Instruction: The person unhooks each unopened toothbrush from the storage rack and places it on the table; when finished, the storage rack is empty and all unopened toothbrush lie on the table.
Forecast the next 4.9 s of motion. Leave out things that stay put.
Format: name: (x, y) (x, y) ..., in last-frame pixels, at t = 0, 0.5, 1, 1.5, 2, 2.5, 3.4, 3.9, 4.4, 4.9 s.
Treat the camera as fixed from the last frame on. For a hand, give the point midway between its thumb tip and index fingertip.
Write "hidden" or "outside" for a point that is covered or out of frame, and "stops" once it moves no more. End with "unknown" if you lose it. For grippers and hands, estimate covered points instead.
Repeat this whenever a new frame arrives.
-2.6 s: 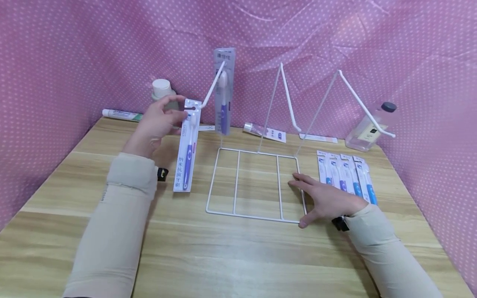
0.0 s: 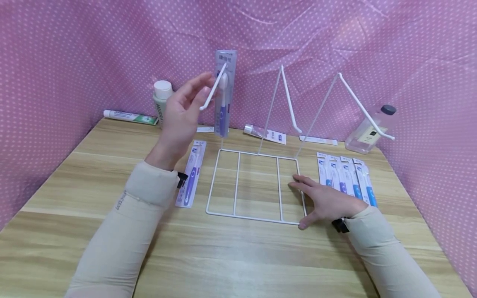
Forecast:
packaged purple toothbrush: (224, 94) (224, 94) (227, 97) (227, 102) (225, 102) (228, 116) (198, 147) (167, 139) (170, 147) (174, 161)
left hand: (207, 83) (212, 88) (215, 90) (213, 90) (214, 89) (213, 83) (202, 103) (161, 89) (172, 103) (176, 123)

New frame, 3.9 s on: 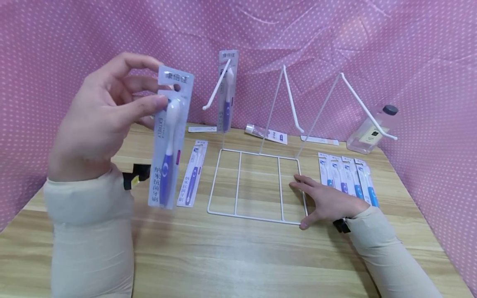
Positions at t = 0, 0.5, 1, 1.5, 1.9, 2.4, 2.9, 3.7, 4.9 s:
packaged purple toothbrush: (169, 138) (172, 147) (176, 160) (176, 167) (178, 168) stops
packaged purple toothbrush: (227, 92) (227, 92) (227, 92) (227, 92) (227, 92) (227, 92) (227, 92) (227, 92) (216, 118)
left hand: (163, 88) (174, 103) (178, 123) (181, 131) (181, 134) (180, 137) (177, 133) (206, 56) (211, 85)

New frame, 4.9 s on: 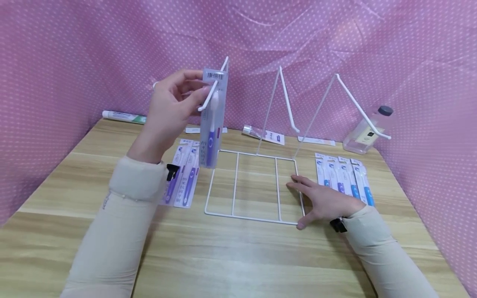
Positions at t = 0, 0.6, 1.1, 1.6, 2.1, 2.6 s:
packaged purple toothbrush: (212, 118) (187, 150) (156, 143) (167, 148) (163, 160) (163, 164)
left hand: (208, 85) (192, 106) (147, 95) (166, 107) (162, 123) (170, 130)

